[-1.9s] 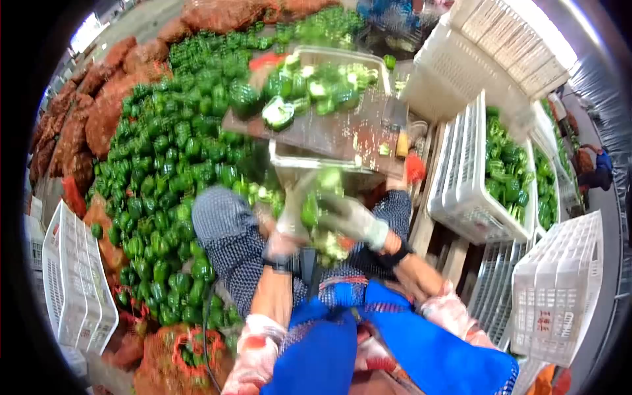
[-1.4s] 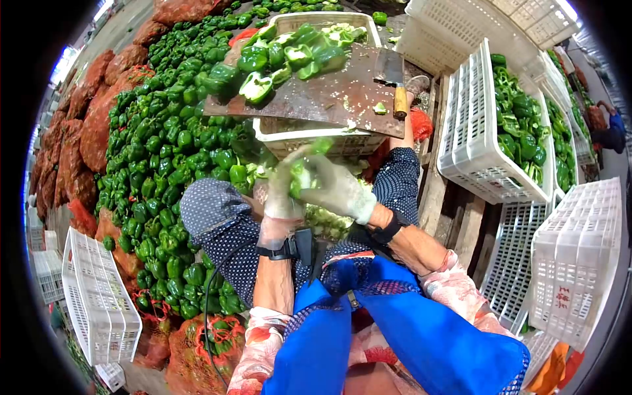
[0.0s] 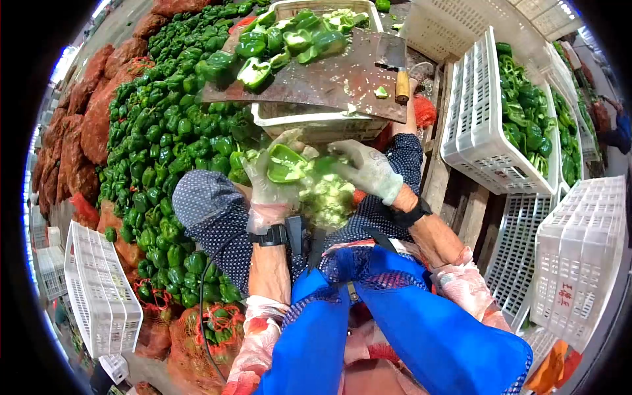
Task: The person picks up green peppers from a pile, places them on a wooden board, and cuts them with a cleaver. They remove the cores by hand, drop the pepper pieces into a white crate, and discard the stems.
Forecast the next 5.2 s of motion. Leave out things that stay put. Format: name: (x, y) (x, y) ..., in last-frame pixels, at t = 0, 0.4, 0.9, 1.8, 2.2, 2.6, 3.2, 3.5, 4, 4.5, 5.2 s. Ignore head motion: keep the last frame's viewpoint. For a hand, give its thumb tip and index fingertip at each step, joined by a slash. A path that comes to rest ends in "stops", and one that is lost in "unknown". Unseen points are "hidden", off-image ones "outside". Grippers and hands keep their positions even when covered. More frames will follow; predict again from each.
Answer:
green pepper half: (286, 165) (294, 175) (334, 123) hidden hidden hidden hidden hidden hidden hidden hidden
green pepper half: (325, 167) (325, 167) (325, 167) (325, 167) (296, 139) (272, 186) (278, 210) (262, 183) (253, 184) (257, 182) (265, 173)
left hand: (261, 148)/(289, 135) (279, 149)/(300, 141) (253, 149)/(287, 133) (221, 153)/(248, 137) (236, 144)/(256, 136) (279, 162)/(305, 158) (279, 159)/(311, 148) (279, 164)/(311, 151) (282, 160)/(308, 144) (279, 166)/(311, 146) (297, 157)/(301, 146)
right hand: (334, 172)/(331, 149) (308, 176)/(307, 166) (340, 144)/(326, 142) (321, 166)/(324, 157) (314, 164)/(317, 156) (308, 167)/(305, 151) (323, 202)/(328, 170) (315, 177)/(316, 148) (306, 185)/(311, 162) (305, 190)/(308, 167) (320, 170)/(325, 153)

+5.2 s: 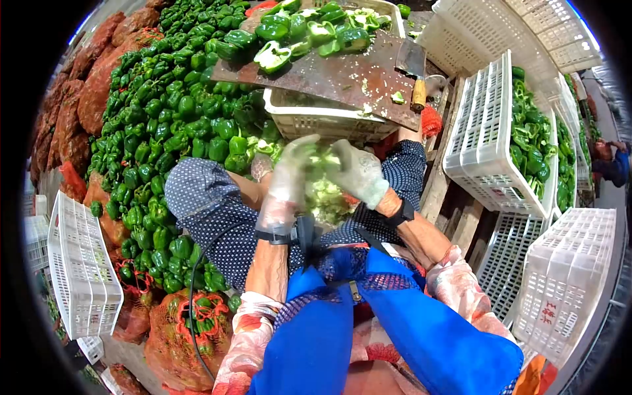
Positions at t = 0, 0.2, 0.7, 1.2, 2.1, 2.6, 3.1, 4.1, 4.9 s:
green pepper half: (314, 166) (293, 164) (314, 173) (309, 169) hidden hidden hidden hidden hidden
left hand: (311, 150)/(314, 140) (274, 144)/(313, 139) (316, 147)/(330, 140) (314, 154)/(325, 145) (201, 141)/(219, 122) (211, 118)/(226, 112) (221, 121)/(234, 113) (291, 138)/(305, 132) (310, 166)/(313, 132)
right hand: (330, 166)/(336, 150) (342, 158)/(347, 134) (329, 175)/(328, 158) (347, 170)/(342, 152) (295, 155)/(297, 149) (283, 165)/(281, 160) (306, 161)/(300, 153) (339, 140)/(322, 130) (330, 180)/(335, 137)

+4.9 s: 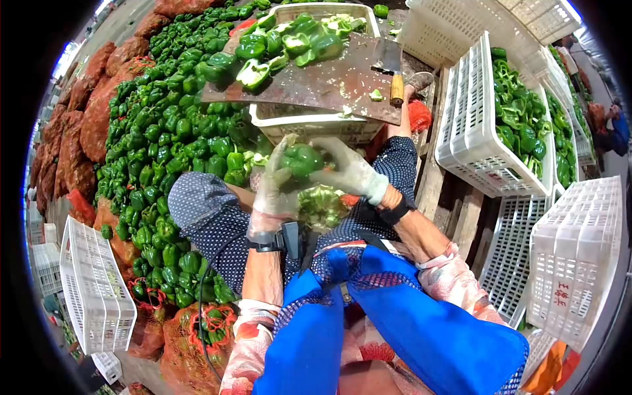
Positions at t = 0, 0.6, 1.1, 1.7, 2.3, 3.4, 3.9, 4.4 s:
cleaver with wooden handle: (391, 66) (391, 66) (391, 66) (391, 66) (391, 66) (388, 68) (337, 79) (316, 80)
large green pepper: (301, 162) (278, 101) (326, 68) stops
green pepper: (283, 177) (283, 177) (283, 177) (285, 159) (288, 134) (306, 94) (305, 89) (305, 87)
left hand: (290, 169)/(293, 138) (242, 97)/(261, 82) (147, 160)/(169, 129) (151, 153)/(170, 137) (259, 126)/(252, 104) (295, 87)/(287, 70) (293, 88)/(287, 77) (292, 92)/(291, 91)
right hand: (313, 181)/(314, 140) (277, 127)/(283, 74) (329, 75)/(331, 45) (275, 181)/(272, 171) (275, 109)/(274, 100) (389, 77)/(399, 72) (361, 109)/(363, 88) (332, 106)/(336, 91)

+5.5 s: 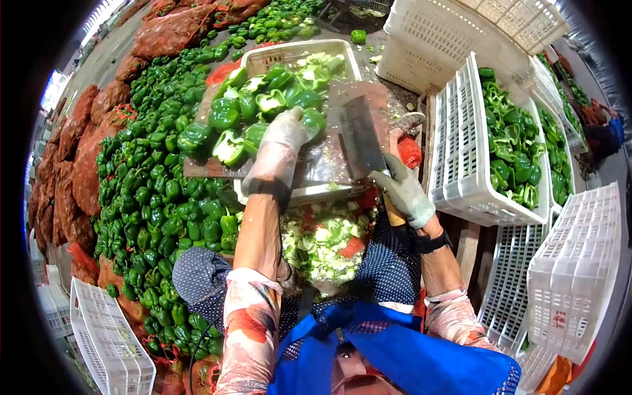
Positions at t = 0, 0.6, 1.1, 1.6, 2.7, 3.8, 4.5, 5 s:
cleaver with wooden handle: (367, 146) (371, 150) (373, 151) (367, 118) (366, 131) stops
large green pepper: (311, 123) (328, 128) (328, 128) (328, 128) (323, 130) (300, 184) (291, 254) (276, 276)
left hand: (311, 126)/(301, 112) (316, 190)/(308, 157) (323, 188)/(318, 164) (310, 193)/(311, 180) (302, 180)/(303, 164) (297, 189)/(291, 167) (316, 273)/(298, 237) (287, 301)/(280, 256)
right hand: (381, 184)/(375, 167) (383, 181)/(381, 165) (390, 183)/(386, 171) (383, 170)/(382, 152) (333, 137)/(337, 117) (308, 145)/(310, 130) (302, 277)/(295, 254) (290, 294)/(286, 276)

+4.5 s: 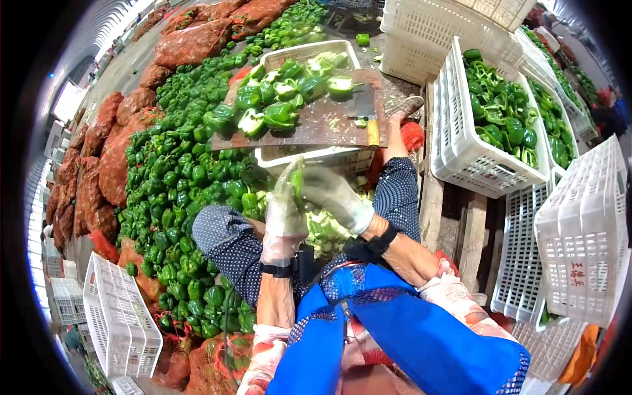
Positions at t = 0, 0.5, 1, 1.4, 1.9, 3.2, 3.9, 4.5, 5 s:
large green pepper: (296, 182) (282, 200) (272, 209) (282, 199) (303, 168) hidden hidden hidden hidden
green pepper half: (341, 87) (341, 87) (341, 87) (341, 87) (341, 87) (307, 127) (279, 179) (291, 183) (285, 188)
left hand: (314, 191)/(301, 161) (287, 206)/(285, 175) (247, 211)/(270, 176) (271, 199)/(285, 176) (273, 177)/(300, 158) (267, 168)/(299, 161) (272, 177)/(268, 156) (297, 185)/(289, 157) (283, 183)/(286, 161)
right hand: (302, 190)/(299, 179) (292, 211)/(290, 197) (302, 202)/(294, 185) (290, 210)/(290, 202) (315, 183)/(310, 170) (307, 140)/(298, 106) (305, 195)/(297, 186) (303, 182)/(293, 180) (293, 194)/(288, 186)

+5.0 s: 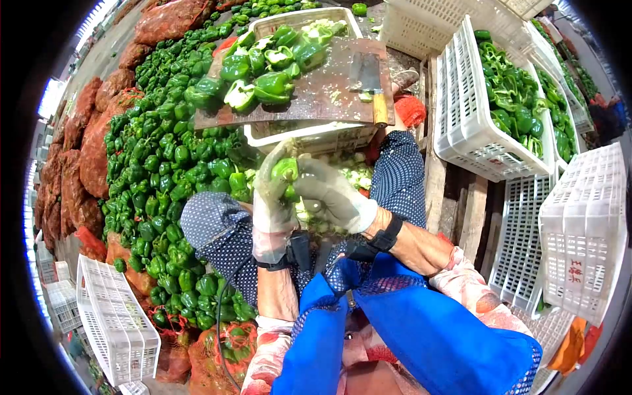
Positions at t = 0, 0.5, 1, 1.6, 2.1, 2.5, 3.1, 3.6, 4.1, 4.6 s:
green pepper half: (286, 176) (287, 178) (292, 193) (267, 190) (289, 188) (282, 186) (287, 186) (315, 171) hidden hidden
left hand: (286, 172)/(286, 143) (277, 175)/(288, 146) (284, 175)/(296, 154) (249, 173)/(274, 154) (284, 166)/(296, 154) (265, 166)/(287, 148) (267, 163)/(284, 151) (263, 169)/(294, 145) (283, 153)/(300, 147) (261, 135)/(271, 134)
right hand: (298, 185)/(289, 172) (300, 195)/(286, 169) (299, 198)/(287, 180) (330, 160)/(334, 139) (291, 198)/(298, 189) (317, 178)/(308, 165) (322, 180)/(323, 171) (329, 174)/(324, 170) (353, 72)/(352, 65) (273, 103)/(274, 72)

